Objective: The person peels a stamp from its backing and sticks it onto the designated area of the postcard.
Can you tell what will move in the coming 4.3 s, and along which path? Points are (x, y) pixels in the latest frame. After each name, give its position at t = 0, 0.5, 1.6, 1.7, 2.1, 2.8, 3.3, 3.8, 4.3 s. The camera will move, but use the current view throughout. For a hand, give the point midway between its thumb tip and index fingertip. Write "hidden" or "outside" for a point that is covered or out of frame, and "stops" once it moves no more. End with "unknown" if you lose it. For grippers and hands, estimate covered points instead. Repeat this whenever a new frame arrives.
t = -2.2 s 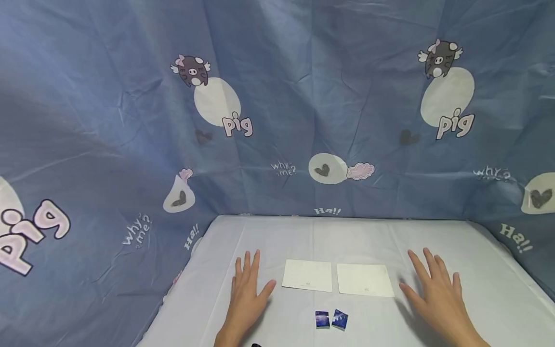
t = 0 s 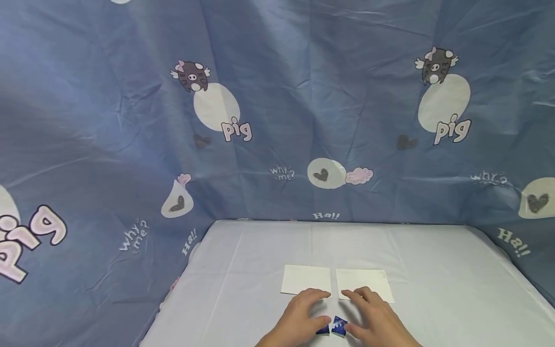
blue stamp sticker with white marks: (339, 326) (339, 326) (341, 325) (341, 326) (341, 324) (343, 314) (341, 314) (343, 312) (345, 310)
left hand: (325, 305) (329, 317) (333, 320) (333, 320) (333, 317) (334, 309) (332, 309) (331, 305) (335, 308)
right hand: (337, 309) (334, 318) (340, 328) (340, 327) (340, 322) (340, 312) (341, 309) (341, 307) (341, 304)

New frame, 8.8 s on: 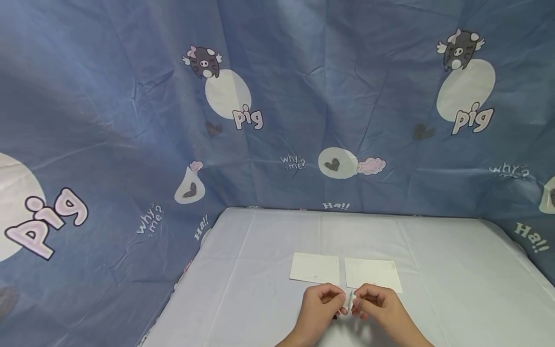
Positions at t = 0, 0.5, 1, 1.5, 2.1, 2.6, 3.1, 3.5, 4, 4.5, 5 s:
blue stamp sticker with white marks: (352, 302) (353, 300) (352, 300) (356, 299) (361, 297) (359, 290) (367, 285) (372, 284) (374, 284) (374, 280) (375, 274)
white stamp backing paper: (346, 304) (346, 301) (346, 301) (346, 298) (350, 301) (348, 304) (350, 314) (351, 323) stops
left hand: (340, 297) (338, 294) (338, 294) (338, 295) (340, 298) (340, 298) (345, 301) (350, 304) (357, 283) (363, 276) (364, 271)
right hand: (347, 300) (348, 299) (348, 298) (354, 298) (356, 293) (353, 292) (359, 287) (365, 285) (367, 283) (368, 279) (369, 272)

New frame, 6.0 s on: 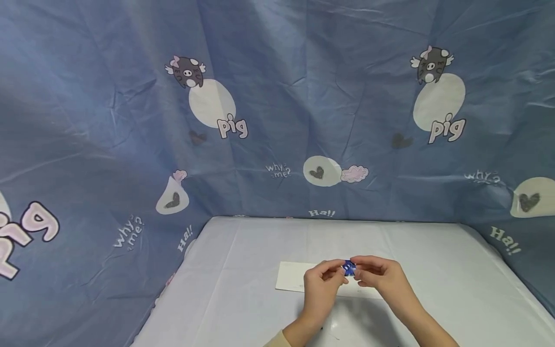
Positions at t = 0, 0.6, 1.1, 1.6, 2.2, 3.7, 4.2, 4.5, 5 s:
blue stamp sticker with white marks: (349, 268) (348, 268) (356, 262) (364, 259) (372, 264) (373, 275) stops
left hand: (340, 266) (337, 267) (335, 269) (335, 269) (333, 274) (336, 285) stops
right hand: (348, 265) (346, 266) (353, 261) (361, 257) (369, 261) (371, 274) stops

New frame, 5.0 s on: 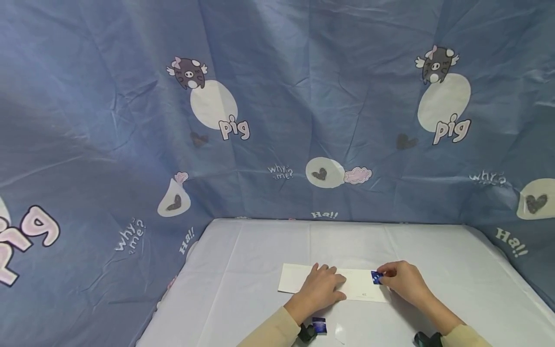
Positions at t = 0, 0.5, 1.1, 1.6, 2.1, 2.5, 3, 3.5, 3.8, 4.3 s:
left hand: (340, 288) (340, 289) (339, 289) (338, 287) (325, 274) (316, 280) (306, 285) (312, 303) (313, 315) (314, 323)
right hand: (373, 276) (369, 282) (371, 292) (371, 290) (363, 283) (353, 285) (342, 289) (334, 300) (327, 308) (322, 315)

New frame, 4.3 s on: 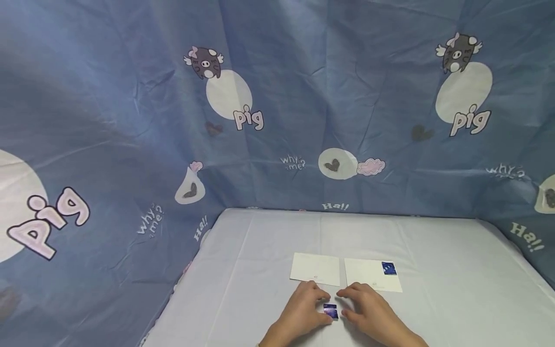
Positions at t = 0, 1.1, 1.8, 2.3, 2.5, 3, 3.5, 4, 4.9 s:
purple-blue stamp sticker: (330, 312) (330, 311) (333, 311) (335, 303) (335, 299) stops
left hand: (325, 310) (327, 316) (327, 310) (328, 301) (329, 298) (324, 294) (329, 292) stops

